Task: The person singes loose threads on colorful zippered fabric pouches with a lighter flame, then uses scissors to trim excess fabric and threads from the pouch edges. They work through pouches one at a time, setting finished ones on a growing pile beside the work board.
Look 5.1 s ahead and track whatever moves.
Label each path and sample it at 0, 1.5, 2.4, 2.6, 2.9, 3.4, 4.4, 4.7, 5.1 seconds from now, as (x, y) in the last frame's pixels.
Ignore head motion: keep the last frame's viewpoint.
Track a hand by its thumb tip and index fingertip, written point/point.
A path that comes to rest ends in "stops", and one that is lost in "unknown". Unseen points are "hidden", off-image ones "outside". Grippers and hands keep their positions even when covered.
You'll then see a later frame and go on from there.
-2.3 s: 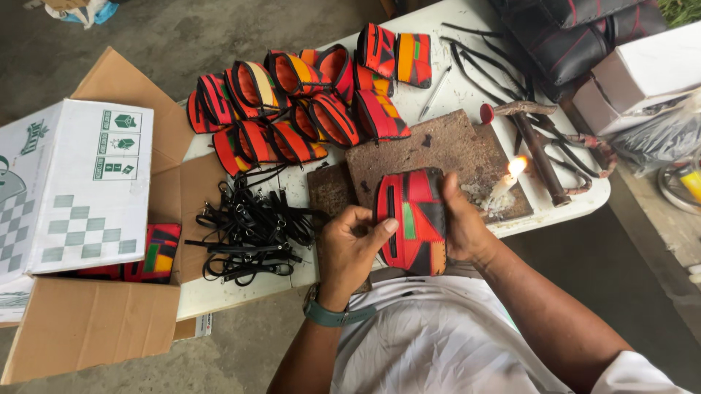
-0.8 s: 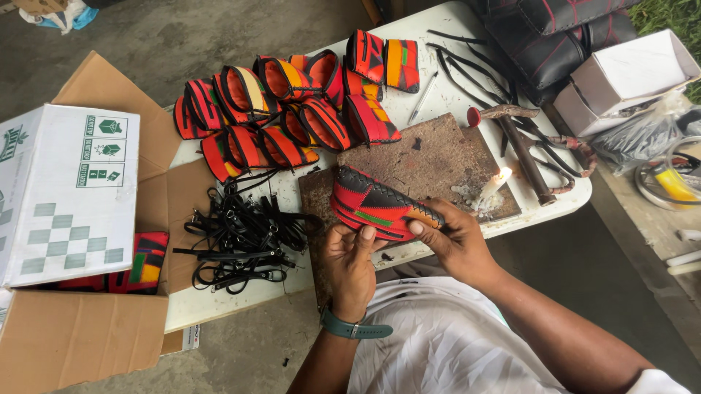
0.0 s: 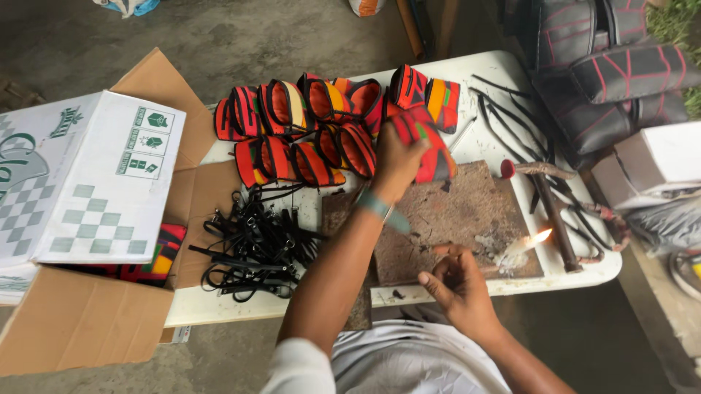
red pouch with green and gray patches: (425, 144) (429, 124) stops
short metal punch rod: hidden (430, 229) (467, 171) (458, 169) stops
large scissors with wrapped handles: (592, 222) (592, 222) (592, 222) (592, 222) (574, 218) (614, 204) (417, 204) (415, 205) (391, 204)
white cardboard box: (88, 208) (88, 208) (88, 208) (88, 208) (88, 208) (88, 208) (88, 208) (24, 204) (25, 201)
left hand: (433, 130)/(421, 110) (439, 230)/(430, 225) (489, 194)/(471, 171) (463, 193)/(451, 181) (573, 366)/(574, 335) (599, 300)/(578, 258) (213, 221)/(222, 210) (152, 182)/(114, 158) (25, 179)/outside
right hand: (424, 277)/(437, 253) (454, 318)/(446, 302) (487, 317)/(483, 310) (589, 271)/(590, 263) (598, 229)/(608, 203) (638, 212)/(623, 191) (414, 244)/(407, 218) (418, 236)/(413, 213) (371, 226)/(371, 187)

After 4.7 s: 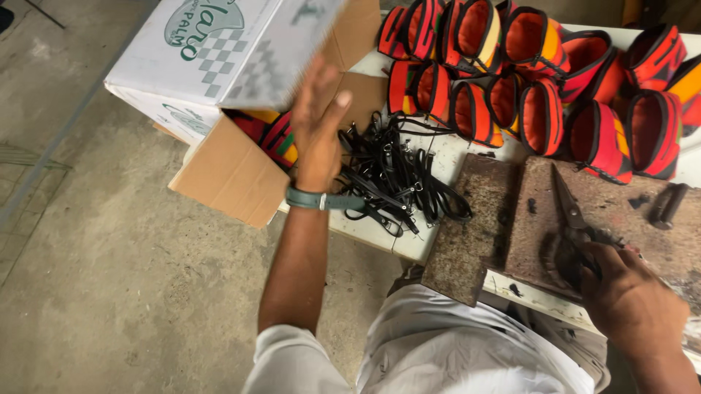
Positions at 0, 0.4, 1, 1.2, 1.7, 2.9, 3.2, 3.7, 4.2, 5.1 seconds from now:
large scissors with wrapped handles: (574, 228) (566, 220) (568, 213) stops
white cardboard box: (230, 77) (220, 69) (220, 27) (210, 6) outside (226, 48) (232, 31) (232, 31) (228, 35) (220, 7)
stack of flat patchwork pouches: hidden hidden hidden hidden hidden (397, 141) (410, 185) (418, 187) (420, 182) (399, 217)
red pouch with green stripe and yellow patch: (282, 142) (282, 142) (282, 142) (282, 142) (282, 142) hidden hidden (355, 112) (364, 144) (364, 144)
left hand: (347, 99)/(319, 59) (240, 54)/outside (238, 47)/(233, 32) (235, 36)/(230, 33) (230, 21)/outside (331, 88)/(305, 80) (319, 51)/(296, 48) (368, 83)/(357, 86) (280, 45)/outside (238, 40)/outside
right hand: (582, 272)/(588, 243) (547, 241)/(572, 198) (337, 132)/(329, 82) (301, 79)/(311, 59) outside (417, 123)/(414, 113) (435, 173)/(432, 160) (439, 177)/(442, 175) (444, 166)/(466, 131) (209, 74)/(215, 59)

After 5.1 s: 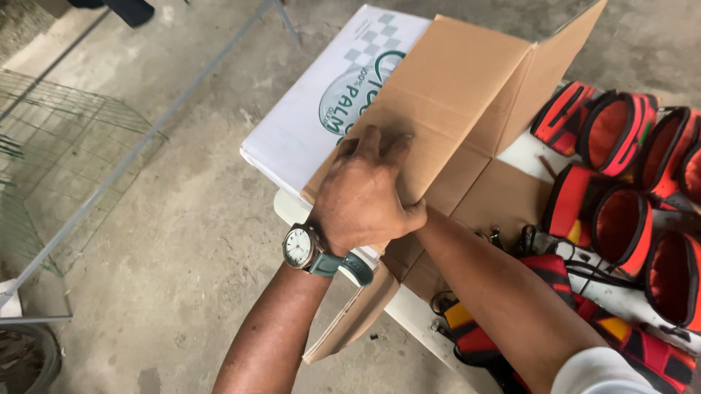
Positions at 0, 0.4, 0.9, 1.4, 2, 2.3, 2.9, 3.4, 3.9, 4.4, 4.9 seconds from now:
white cardboard box: (394, 142) (393, 149) (377, 222) (389, 248) stops
patchwork pouch with long yellow band: hidden hidden (566, 348) outside outside outside outside outside outside outside outside
left hand: (414, 205)/(405, 139) (417, 215)/(406, 142) (607, 366)/(604, 286) outside/(598, 323) outside/(699, 352) outside outside outside outside outside outside
right hand: (347, 184)/(353, 157) (371, 180)/(379, 160) (625, 369)/(627, 339) outside outside outside outside outside outside outside outside

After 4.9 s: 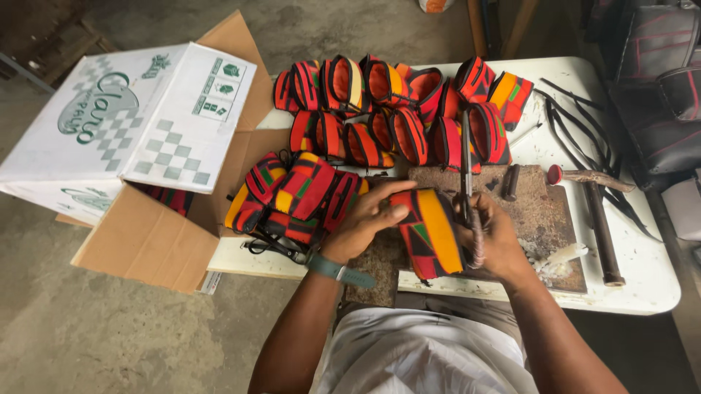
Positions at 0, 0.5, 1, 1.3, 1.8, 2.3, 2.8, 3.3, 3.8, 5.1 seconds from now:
large scissors with wrapped handles: (469, 199) (448, 208) (453, 209) (455, 203) (435, 232) (473, 205) (467, 220) (454, 217) (446, 221) (464, 302)
patchwork pouch with long yellow band: (427, 233) (405, 244) (403, 270) (411, 240) (420, 283) (436, 254) (435, 255) (433, 254) (426, 246) (421, 290)
left hand: (412, 218)/(413, 186) (422, 235)/(414, 190) (409, 246)/(415, 242) (413, 225)/(391, 204) (403, 243)/(421, 235) (426, 237)/(433, 228) (428, 241)/(421, 236) (438, 235)/(426, 233) (414, 233)/(417, 216) (403, 275)/(392, 266)
right hand: (451, 227)/(459, 211) (426, 233)/(441, 220) (432, 245)/(441, 225) (433, 222)/(452, 209) (421, 267)/(432, 240) (444, 240)/(455, 215) (451, 249)/(456, 228) (451, 236)/(469, 221) (451, 242)/(472, 224) (461, 327)/(478, 292)

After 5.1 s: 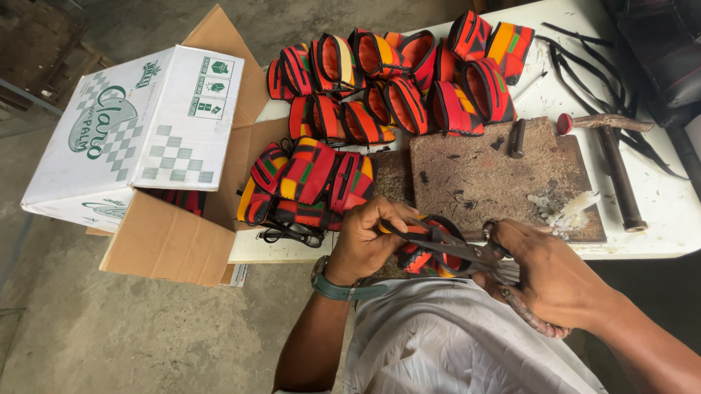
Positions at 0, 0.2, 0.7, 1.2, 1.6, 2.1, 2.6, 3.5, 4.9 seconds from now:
large scissors with wrapped handles: (476, 256) (474, 255) (480, 259) (496, 215) (490, 199) (514, 188) (491, 171) (496, 174) (488, 188)
patchwork pouch with long yellow band: (430, 247) (426, 247) (432, 254) (437, 240) (444, 258) (447, 236) (444, 217) (448, 248) (444, 270)
left hand: (412, 236)/(399, 228) (406, 231)/(393, 225) (412, 243)/(401, 233) (413, 233)/(401, 231) (426, 285)/(436, 249) (430, 219)/(428, 176) (436, 247)/(435, 223) (430, 231)/(440, 198) (436, 238)/(445, 224)
right hand: (475, 279)/(488, 244) (475, 276)/(495, 243) (483, 281)/(496, 253) (482, 241)/(481, 245) (455, 231)/(471, 223) (468, 214)/(485, 207) (467, 206)/(478, 190) (462, 210)/(475, 198) (462, 225)/(474, 205)

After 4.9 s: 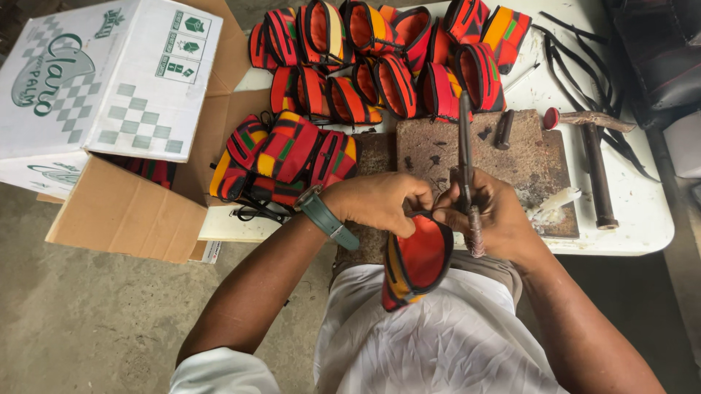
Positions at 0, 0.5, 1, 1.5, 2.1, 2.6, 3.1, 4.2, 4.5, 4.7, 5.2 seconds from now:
large scissors with wrapped handles: (467, 181) (495, 168) (482, 262) (481, 254) (501, 251) (506, 257) (497, 258) (450, 227) (368, 207) (349, 205) (412, 145)
patchwork pouch with long yellow band: (416, 259) (401, 258) (403, 250) (403, 250) (477, 177) (477, 177) (490, 148) (483, 145) stops
red pouch with green stripe and yellow corners: (287, 148) (287, 148) (287, 148) (287, 148) (287, 148) (287, 148) (287, 148) (292, 138) (288, 141) (249, 128) (338, 138)
left hand: (410, 228)/(421, 214) (422, 217)/(422, 210) (432, 205)/(430, 203) (428, 202)/(424, 200) (498, 122)/(471, 126) (487, 183)/(484, 116) (479, 190)/(510, 128) (299, 156)/(262, 116) (270, 137)/(250, 126) (235, 128)/(215, 128) (296, 141)/(292, 141)
right hand: (438, 216)/(451, 197) (456, 199)/(466, 190) (464, 284)/(474, 279) (460, 271)/(472, 280) (479, 268)/(484, 277) (483, 270)/(494, 279) (474, 270)/(489, 277) (430, 245)/(444, 257) (355, 212)/(370, 227) (336, 202)/(350, 220) (376, 175)/(385, 178)

